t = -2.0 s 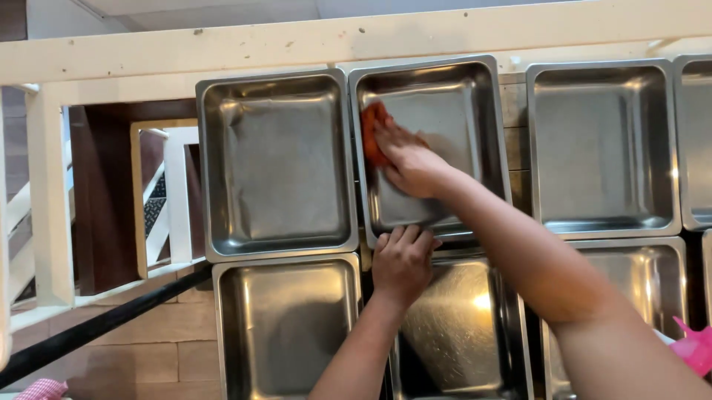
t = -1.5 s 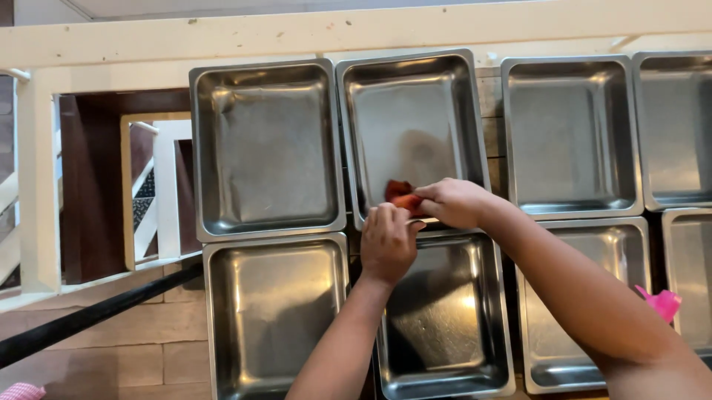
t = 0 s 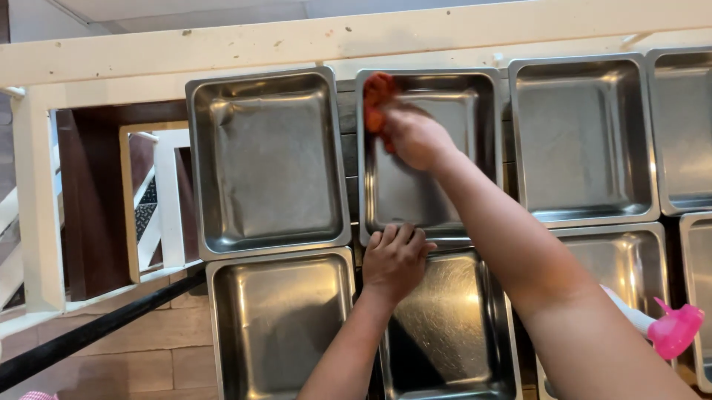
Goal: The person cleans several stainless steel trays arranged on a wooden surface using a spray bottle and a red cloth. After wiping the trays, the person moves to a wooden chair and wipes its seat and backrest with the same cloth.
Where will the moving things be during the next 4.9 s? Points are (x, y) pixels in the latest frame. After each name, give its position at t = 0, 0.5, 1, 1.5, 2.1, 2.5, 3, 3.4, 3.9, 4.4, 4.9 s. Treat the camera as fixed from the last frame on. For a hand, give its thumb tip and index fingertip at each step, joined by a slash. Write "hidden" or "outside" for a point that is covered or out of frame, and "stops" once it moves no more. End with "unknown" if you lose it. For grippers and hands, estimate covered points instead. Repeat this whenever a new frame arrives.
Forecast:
red-orange cloth: (379, 106) (389, 205) (387, 203) (362, 97) (365, 192) (371, 185) (411, 208) (460, 217) (379, 128) (385, 87) (460, 79)
left hand: (433, 244)/(419, 237) (431, 244)/(419, 242) (430, 244)/(417, 243) (430, 248)/(419, 245) (430, 247)/(419, 240) (429, 247)/(422, 237) (432, 243)/(407, 202) (433, 242)/(412, 230) (435, 242)/(415, 237) (441, 247)/(419, 235) (455, 248)/(427, 202)
right hand: (395, 125)/(384, 104) (414, 219)/(396, 211) (418, 217)/(396, 209) (382, 126)/(361, 115) (389, 192)/(362, 193) (402, 195)/(376, 198) (418, 226)/(398, 217) (455, 227)/(478, 234) (391, 140)/(374, 119) (395, 101)/(386, 76) (465, 91)/(462, 72)

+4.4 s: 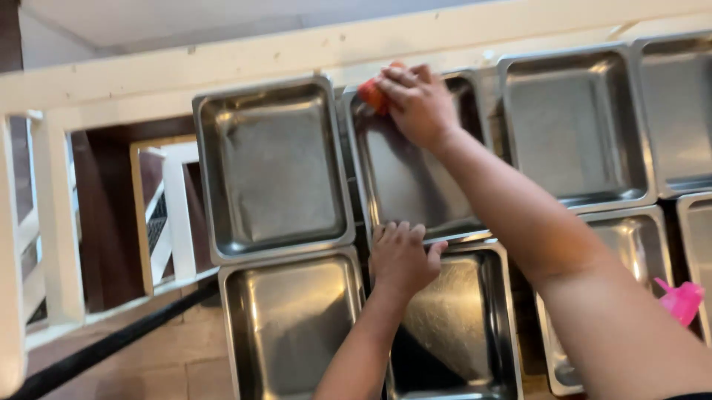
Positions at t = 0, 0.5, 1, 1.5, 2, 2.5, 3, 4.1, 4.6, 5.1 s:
red-orange cloth: (378, 91) (449, 80) (408, 154) (515, 262) outside outside outside outside outside (313, 336)
white spray bottle with pink trigger: (673, 302) (673, 302) (673, 302) (673, 302) (660, 341) outside outside outside (439, 357) (425, 336)
stainless steel tray: (421, 159) (427, 165) (423, 159) (422, 168) (416, 185) stops
stainless steel tray: (298, 333) (298, 333) (298, 333) (298, 333) (298, 333) (298, 333) (298, 333) (298, 333) (298, 333) (286, 317)
left hand: (442, 240)/(420, 230) (454, 241)/(425, 198) (456, 238)/(428, 194) (460, 248)/(431, 216) (670, 352)/(670, 283) outside outside outside (471, 395)/(451, 356) (202, 315)/(191, 303)
right hand: (389, 104)/(378, 81) (455, 91)/(451, 73) (423, 182)/(401, 161) (527, 286)/(532, 255) outside outside outside outside outside (316, 370)/(315, 341)

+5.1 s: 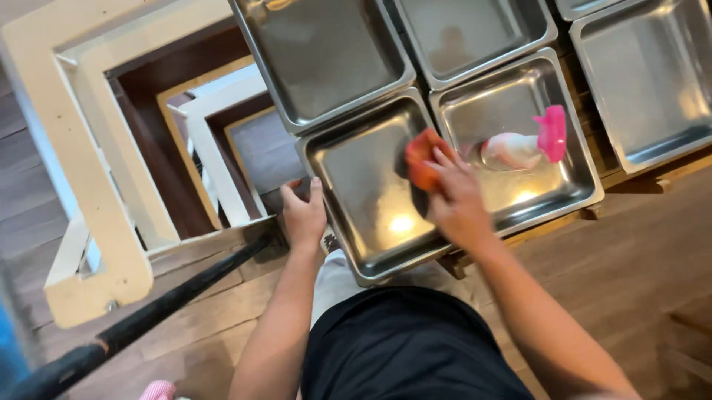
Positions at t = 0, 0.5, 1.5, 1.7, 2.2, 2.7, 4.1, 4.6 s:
red-orange cloth: (425, 159) (371, 175) (356, 277) (371, 276) (413, 172) (411, 216) (425, 109) (455, 236)
stainless steel tray: (376, 187) (387, 190) (384, 188) (383, 185) (384, 196) (380, 189) (389, 204) (388, 200)
left hand: (313, 179)/(297, 177) (320, 181)/(314, 172) (319, 176)/(315, 175) (317, 177)/(311, 176) (346, 194)/(325, 164) (358, 196)/(347, 174) (398, 254)/(380, 183) (402, 250)/(381, 182)
right hand: (435, 189)/(428, 161) (388, 203)/(372, 180) (386, 308)/(358, 294) (404, 300)/(376, 288) (422, 199)/(413, 176) (419, 257)/(411, 226) (432, 141)/(426, 125) (466, 276)/(457, 248)

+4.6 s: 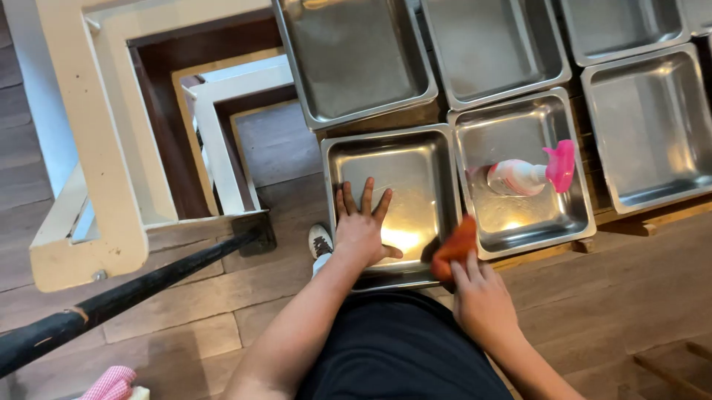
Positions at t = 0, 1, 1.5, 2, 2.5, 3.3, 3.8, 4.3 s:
red-orange cloth: (455, 250) (319, 176) (359, 252) (401, 185) (414, 170) (435, 247) (555, 265) (574, 246)
white spray bottle with pink trigger: (526, 176) (526, 176) (526, 176) (526, 176) (526, 176) (526, 176) (526, 176) (540, 188)
left hand: (401, 257)/(389, 189) (347, 246)/(341, 244) (331, 231)/(342, 240) (339, 232)/(342, 245) (334, 221)/(339, 237) (320, 234)/(317, 233) (551, 223)/(543, 171) (576, 189)/(555, 148)
right hand: (461, 289)/(456, 261) (339, 206)/(326, 193) (384, 263)/(371, 262) (411, 202)/(411, 192) (410, 192)/(416, 177) (459, 251)/(443, 244) (557, 277)/(556, 253) (573, 259)/(577, 236)

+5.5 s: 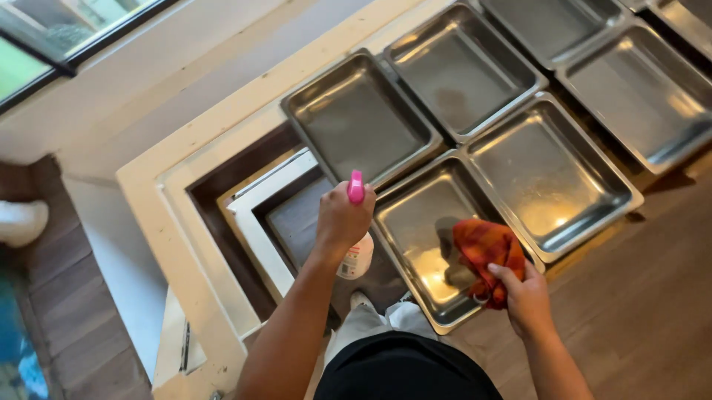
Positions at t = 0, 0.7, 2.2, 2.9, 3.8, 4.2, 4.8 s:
red-orange cloth: (488, 258) (541, 271) (314, 112) (372, 122) (385, 118) (351, 45) (412, 113)
white spray bottle with pink trigger: (355, 237) (495, 256) hidden (466, 227) stops
left hand: (369, 184)/(361, 195) (525, 265)/(516, 221) (314, 154)/(283, 102) (316, 152)/(285, 103) (321, 153)/(288, 102) (320, 152)/(286, 101) (309, 150)/(287, 102)
right hand: (491, 266)/(491, 253) (538, 281)/(541, 270) (320, 140)/(319, 131) (380, 134)/(378, 123) (394, 124)/(399, 111) (363, 63)/(355, 34) (429, 123)/(419, 110)

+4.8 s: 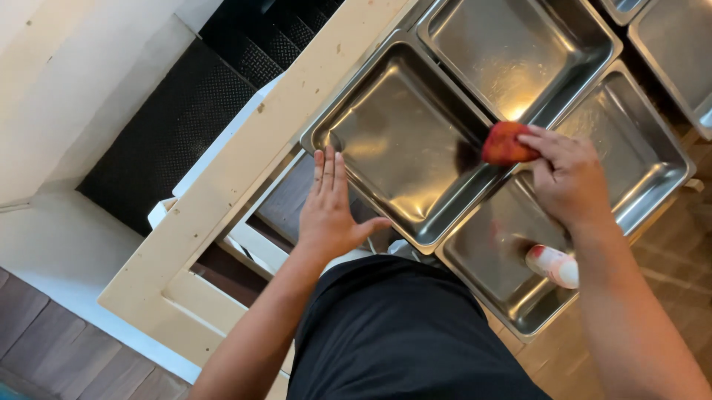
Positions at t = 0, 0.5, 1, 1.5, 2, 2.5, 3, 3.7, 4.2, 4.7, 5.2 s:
red-orange cloth: (510, 143) (406, 229) (512, 152) (427, 204) (342, 102) (427, 140) (492, 237) (466, 251) (465, 246) (484, 275) (561, 246)
stainless steel tray: (407, 142) (407, 142) (407, 142) (407, 142) (407, 142) (407, 142) (424, 138) (439, 147) (470, 131) (571, 36) (544, 39)
left hand: (386, 219)/(331, 153) (362, 188)/(334, 153) (378, 195)/(336, 152) (377, 197)/(343, 160) (372, 202)/(344, 172) (377, 200)/(351, 170) (434, 244)/(425, 232) (470, 251)/(450, 230) (532, 237)/(494, 203) (646, 142)/(601, 118) (559, 130)/(548, 119)
right hand: (538, 161)/(522, 142) (421, 263)/(404, 253) (520, 171)/(507, 174) (458, 196)/(444, 184) (343, 137)/(332, 127) (429, 150)/(427, 151) (530, 234)/(515, 231) (506, 198)/(473, 198) (513, 194)/(481, 211) (483, 250)/(482, 234) (586, 236)/(575, 205)

